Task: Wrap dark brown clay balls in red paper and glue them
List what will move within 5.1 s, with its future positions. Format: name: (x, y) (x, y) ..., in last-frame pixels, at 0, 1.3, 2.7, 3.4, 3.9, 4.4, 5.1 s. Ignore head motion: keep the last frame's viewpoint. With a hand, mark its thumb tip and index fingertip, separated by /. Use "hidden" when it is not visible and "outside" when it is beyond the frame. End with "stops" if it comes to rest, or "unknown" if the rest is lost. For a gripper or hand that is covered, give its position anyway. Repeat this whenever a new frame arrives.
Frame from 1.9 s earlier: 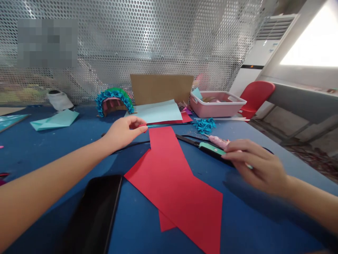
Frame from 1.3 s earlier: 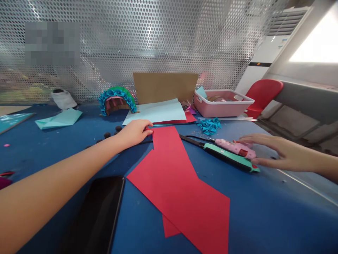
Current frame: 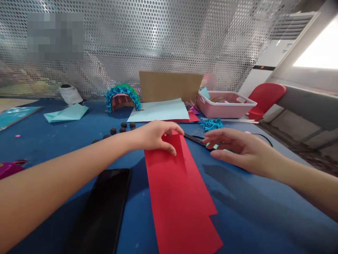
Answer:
red paper strip: (178, 201) (185, 197) (185, 196) (185, 198) (185, 200) (187, 204) (191, 203)
left hand: (177, 153)/(182, 136) (176, 199)/(176, 170) (183, 223)/(178, 174) (181, 227)/(177, 173) (183, 235)/(180, 174) (179, 242)/(176, 178) (190, 184)/(189, 155)
right hand: (210, 153)/(204, 139) (193, 175)/(184, 177) (197, 183)/(184, 180) (197, 184)/(184, 181) (192, 177)/(177, 168) (197, 176)/(180, 164) (215, 152)/(213, 147)

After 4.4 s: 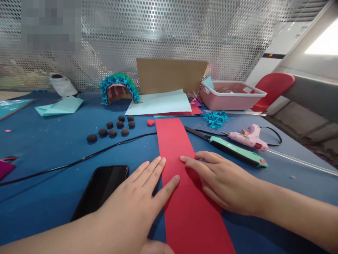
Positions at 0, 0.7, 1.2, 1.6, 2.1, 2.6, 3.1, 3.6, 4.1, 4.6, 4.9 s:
red paper strip: (191, 212) (195, 213) (181, 218) (177, 223) (188, 221) (188, 217) (186, 212) (188, 212) (189, 213) (187, 215) (186, 215)
mint green utility knife: (230, 147) (217, 142) (225, 157) (255, 185) (228, 177) (218, 164) (216, 162) (207, 159) (211, 158) (198, 153) (189, 151)
left hand: outside/(178, 180) (194, 189)/(194, 152) (171, 173)/(187, 170) (166, 194)/(179, 162) outside/(193, 180) outside/(190, 178) (194, 251)/(187, 178) (201, 252)/(189, 177) (204, 252)/(190, 177) outside/(188, 176) outside/(186, 177)
right hand: (203, 178)/(183, 163) (223, 149)/(221, 143) (225, 160)/(223, 153) (266, 188)/(240, 181) (254, 187)/(211, 182) (236, 172)/(201, 169) (236, 169)/(201, 167) (219, 165)/(190, 164) (222, 164)/(194, 164) (207, 157)/(184, 160) (195, 156)/(175, 157)

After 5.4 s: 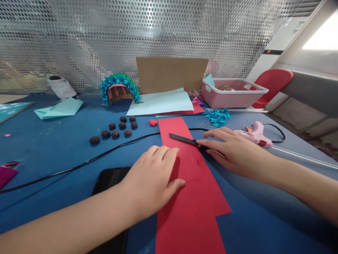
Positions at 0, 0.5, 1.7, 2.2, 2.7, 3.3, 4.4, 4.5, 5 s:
red paper strip: (187, 219) (189, 234) stops
mint green utility knife: (201, 145) (222, 160) stops
dark brown clay ball: (128, 133) (128, 133) (203, 171) (198, 172) (202, 182) (205, 173) stops
small red paper rectangle: (189, 168) (181, 170) (222, 194) (215, 173) (215, 200) (211, 187) (206, 173) (209, 169) (210, 171)
left hand: (185, 181)/(179, 155) (178, 159)/(168, 137) (228, 193)/(216, 174) (222, 192)/(197, 160) (219, 210)/(204, 174) (225, 197)/(218, 183) (221, 191)/(205, 162) (212, 174)/(198, 158) (205, 166)/(197, 166)
right hand: (210, 147)/(197, 144) (189, 172)/(192, 165) (228, 176)/(213, 163) (218, 171)/(217, 154) (213, 196)/(202, 185) (209, 184)/(210, 173) (213, 173)/(209, 177) (215, 167)/(210, 172) (206, 182)/(199, 173)

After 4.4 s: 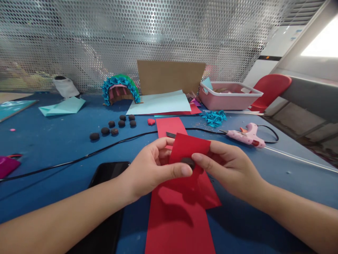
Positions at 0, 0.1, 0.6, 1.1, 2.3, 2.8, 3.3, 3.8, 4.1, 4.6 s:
dark brown clay ball: (187, 164) (189, 160) (189, 162) (191, 163) (182, 168) (180, 163) (181, 166) (177, 164) (179, 167) hidden
small red paper rectangle: (187, 157) (190, 154) (191, 156) (193, 157) (181, 174) (179, 170) (181, 162) stops
left hand: (195, 168)/(187, 149) (190, 156)/(183, 146) (186, 150)/(181, 152) (189, 154)/(180, 152) (190, 164)/(190, 159) (187, 159)/(187, 153) (192, 168)/(188, 159) (193, 173)/(193, 165) (193, 178)/(193, 167) (191, 160)/(190, 180)
right hand: (192, 156)/(191, 162) (194, 151)/(192, 158) (186, 163)/(184, 160) (185, 168)/(181, 164) (196, 171)/(193, 174) (194, 167)/(189, 172) (191, 169)/(194, 172) (193, 170)/(194, 178) (193, 171)/(192, 177) (189, 173)/(196, 174)

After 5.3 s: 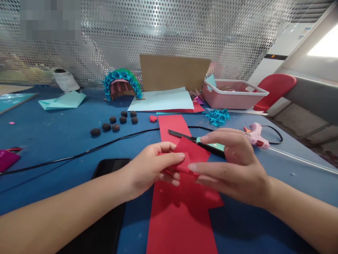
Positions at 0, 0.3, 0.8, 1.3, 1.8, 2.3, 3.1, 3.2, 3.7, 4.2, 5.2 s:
small red paper rectangle: (191, 158) (198, 164) (190, 165) (192, 162) (190, 165) (191, 168) (190, 165) (190, 166) (189, 164) (191, 164) (191, 175)
left hand: (191, 155)/(183, 159) (200, 166)/(191, 161) (201, 179)/(191, 169) (200, 165)/(188, 156) (201, 176)/(186, 173) (198, 186)/(184, 174) (201, 169)/(187, 171) (201, 172)/(190, 176) (198, 171)/(196, 166) (195, 170)/(194, 169) (197, 172)/(196, 170)
right hand: (200, 169)/(193, 170) (199, 179)/(205, 188) (195, 174)/(196, 178) (196, 173)/(194, 158) (201, 181)/(198, 185) (195, 181)/(198, 190) (201, 180)/(193, 183) (202, 182)/(194, 185) (199, 175)/(188, 179) (195, 168)/(192, 156) (200, 181)/(193, 186)

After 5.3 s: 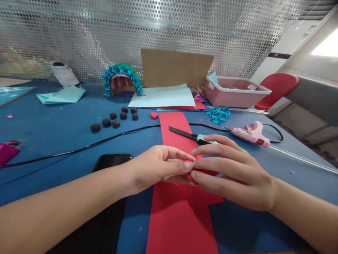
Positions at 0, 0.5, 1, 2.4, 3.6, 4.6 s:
small red paper rectangle: (193, 169) (193, 167) (191, 159) (197, 153) (195, 160) (189, 154)
left hand: (200, 165)/(198, 165) (196, 167)/(192, 163) (191, 159)/(188, 157) (199, 163)/(197, 156) (200, 171)/(190, 164) (196, 155)/(189, 148)
right hand: (202, 176)/(194, 181) (193, 170)/(195, 171) (191, 164)/(195, 157) (197, 158)/(194, 159) (195, 164)/(193, 163) (192, 155)/(195, 161)

